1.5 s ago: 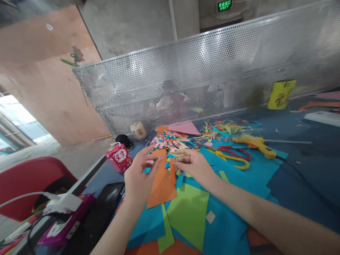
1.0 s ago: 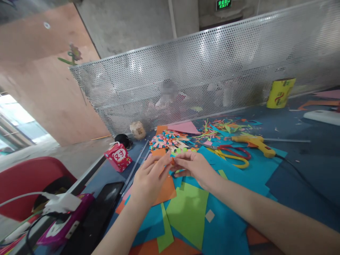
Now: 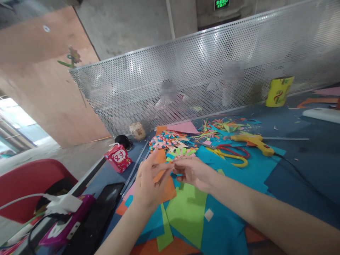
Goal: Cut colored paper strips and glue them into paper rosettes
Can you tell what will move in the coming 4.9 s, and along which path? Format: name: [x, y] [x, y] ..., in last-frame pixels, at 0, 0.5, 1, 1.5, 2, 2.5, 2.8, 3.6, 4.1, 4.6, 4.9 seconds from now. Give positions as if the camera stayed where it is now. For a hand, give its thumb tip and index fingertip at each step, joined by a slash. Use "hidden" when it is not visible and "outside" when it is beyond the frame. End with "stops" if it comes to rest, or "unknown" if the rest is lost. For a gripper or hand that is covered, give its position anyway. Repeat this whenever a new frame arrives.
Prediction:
small orange paper strip: [173, 163] [170, 157] [167, 158] [168, 161] [169, 162] [169, 159] [170, 161] [174, 157] stops
left hand: [170, 166]/[172, 158] [165, 162]/[164, 153] [165, 162]/[158, 146] [165, 164]/[161, 145] [166, 165]/[164, 146] [166, 164]/[151, 140] [167, 162]/[152, 139] [171, 168]/[171, 149] [173, 167]/[160, 143] [172, 165]/[157, 141] [173, 163]/[167, 144]
right hand: [172, 160]/[174, 162] [171, 158]/[173, 158] [171, 162]/[172, 161] [172, 165]/[170, 169] [175, 165]/[170, 167] [173, 167]/[171, 172] [173, 166]/[170, 170] [170, 159]/[170, 170] [178, 162]/[178, 171] [174, 160]/[179, 173] [173, 162]/[182, 176]

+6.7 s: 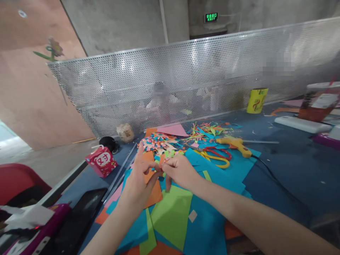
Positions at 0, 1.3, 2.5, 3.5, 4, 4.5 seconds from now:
small orange paper strip: [162, 161] [165, 155] [160, 157] hidden hidden hidden
multicolored paper rosette: [169, 155] [169, 155] [169, 155] [164, 161] [170, 164] hidden
notched orange paper sheet: [154, 193] [154, 193] [154, 193] [154, 193] [145, 204] [136, 215]
left hand: [158, 168]/[152, 148] [160, 176]/[164, 166] outside/[86, 233] unknown
right hand: [163, 168]/[171, 183] [166, 154]/[169, 165] [162, 162]/[159, 161] [159, 166]/[153, 166] [175, 182]/[165, 171] unknown

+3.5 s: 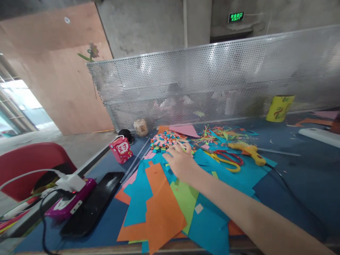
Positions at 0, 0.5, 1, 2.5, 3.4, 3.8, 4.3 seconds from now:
multicolored paper rosette: [177, 154] [181, 158] hidden [174, 146] [169, 145] stops
yellow hot glue gun: [249, 149] [249, 149] [249, 149] [249, 149] [220, 127] [194, 141] [192, 142]
notched orange paper sheet: [162, 207] [156, 200] [151, 195] [149, 204] stops
right hand: [171, 160]/[165, 158] [184, 176]/[176, 165] unknown

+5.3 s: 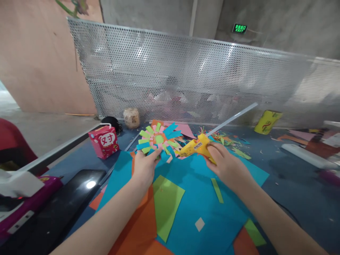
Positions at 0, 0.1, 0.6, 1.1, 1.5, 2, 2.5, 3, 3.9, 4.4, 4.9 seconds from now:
multicolored paper rosette: [159, 140] [157, 139] [162, 141] [169, 144] [171, 144] [174, 147] [174, 147] [174, 149] [186, 152] [191, 157] [190, 157]
yellow hot glue gun: [199, 145] [205, 143] [244, 159] stops
left hand: [165, 147]/[156, 145] [163, 146]/[154, 145] [164, 148]/[158, 145] [169, 151]/[167, 146] [174, 151]/[167, 146] [177, 155]/[170, 150] [176, 155]/[166, 152] [176, 154]/[168, 151] [181, 154]/[173, 153] [186, 158]/[176, 158] [185, 157]/[176, 156]
right hand: [208, 156]/[205, 150] [213, 153]/[213, 146] [214, 148]/[214, 146] [194, 168]/[182, 158] [193, 166]/[183, 159] [194, 167]/[184, 160] [194, 165]/[188, 160] [194, 163]/[188, 154] [210, 141]/[205, 138] [212, 144]/[209, 142] [210, 146]/[209, 143]

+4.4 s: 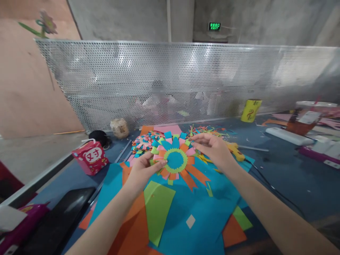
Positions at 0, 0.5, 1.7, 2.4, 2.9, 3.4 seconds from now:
multicolored paper rosette: [175, 159] [174, 159] [170, 154] [172, 155] [172, 155] [161, 146]
left hand: [169, 162]/[160, 163] [168, 160]/[161, 160] [160, 169]/[170, 169] [166, 171]/[172, 172] [167, 171]/[173, 172] [153, 150]/[150, 148]
right hand: [193, 143]/[191, 141] [191, 145]/[190, 142] [192, 148]/[193, 155] [188, 152]/[190, 157] [188, 151]/[190, 156] [194, 139]/[188, 138]

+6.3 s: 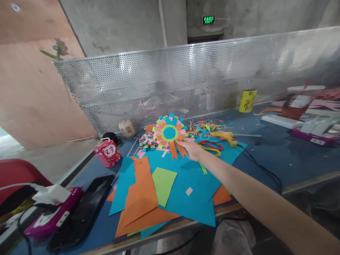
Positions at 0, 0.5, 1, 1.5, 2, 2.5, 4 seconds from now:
multicolored paper rosette: [169, 132] [170, 132] [170, 131] [172, 132] [173, 127] [168, 136] [142, 116]
right hand: [174, 141]/[171, 139] [175, 140]/[172, 138] [176, 138]/[173, 137] [175, 139]/[173, 137] [174, 135]/[174, 117] [156, 154]/[150, 154] [154, 139]/[152, 146]

